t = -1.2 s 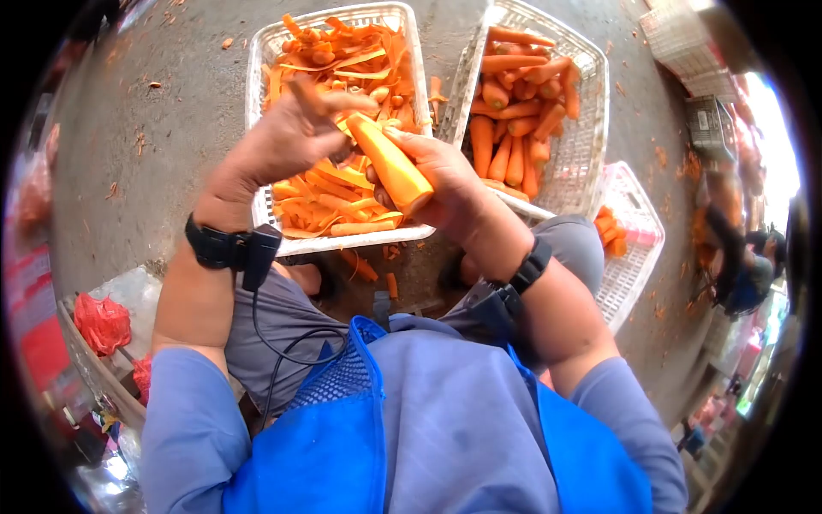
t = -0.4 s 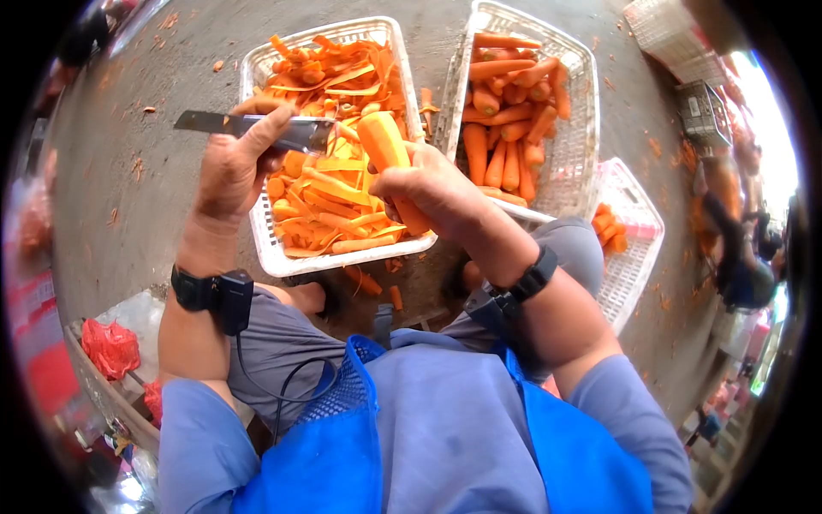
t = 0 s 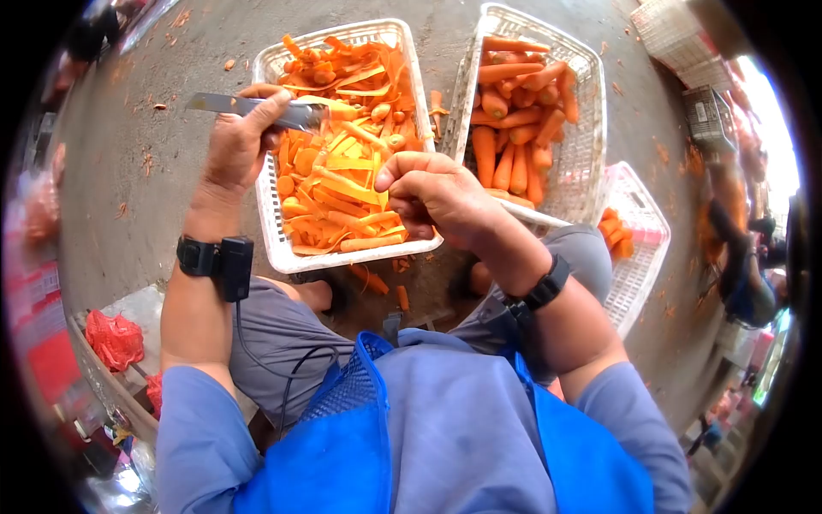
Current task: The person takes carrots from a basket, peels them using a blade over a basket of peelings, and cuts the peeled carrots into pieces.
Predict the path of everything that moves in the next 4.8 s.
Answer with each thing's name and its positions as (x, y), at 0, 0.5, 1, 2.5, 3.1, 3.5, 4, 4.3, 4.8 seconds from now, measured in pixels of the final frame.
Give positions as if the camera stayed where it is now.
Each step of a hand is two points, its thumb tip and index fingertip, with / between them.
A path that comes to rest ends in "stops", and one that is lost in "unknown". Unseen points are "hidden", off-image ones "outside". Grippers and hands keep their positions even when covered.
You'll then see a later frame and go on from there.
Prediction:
metal peeling knife: (254, 109) (297, 92) (320, 85) (659, 342) (684, 335) (682, 333) (684, 339) (688, 349) (697, 308)
large peeled carrot: (329, 108) (329, 108) (342, 86) (684, 360) (687, 359) (674, 350) (684, 349) (673, 344) (668, 333)
left hand: (285, 99)/(291, 96) (247, 103)/(261, 109) (313, 106)/(311, 98) (638, 353)/(648, 344) (674, 334)/(677, 335) (672, 335)/(670, 334) (669, 345)/(666, 340) (674, 360)/(666, 357) (688, 321)/(680, 321)
right hand: (393, 191)/(383, 187) (414, 229)/(418, 204) (440, 228)/(451, 212) (661, 346)/(647, 347) (672, 355)/(666, 348) (664, 348)/(664, 339) (669, 368)/(668, 356) (657, 362)/(659, 350) (663, 347)/(666, 330)

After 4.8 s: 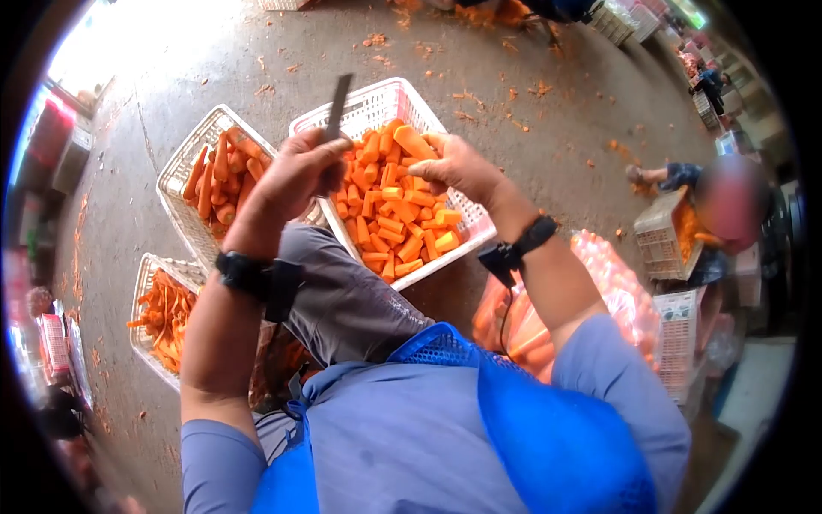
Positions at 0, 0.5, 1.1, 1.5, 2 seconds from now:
metal peeling knife: (334, 121) (148, 295) (162, 395) (191, 371) (171, 321)
left hand: (345, 140)/(352, 148) (158, 309)/(168, 309) (175, 399)/(174, 397) (210, 378)/(186, 365) (180, 327)/(173, 326)
right hand: (410, 167)/(408, 150) (434, 167)/(432, 165) (203, 188)/(208, 179) (162, 339)/(163, 330) (179, 313)/(178, 301)

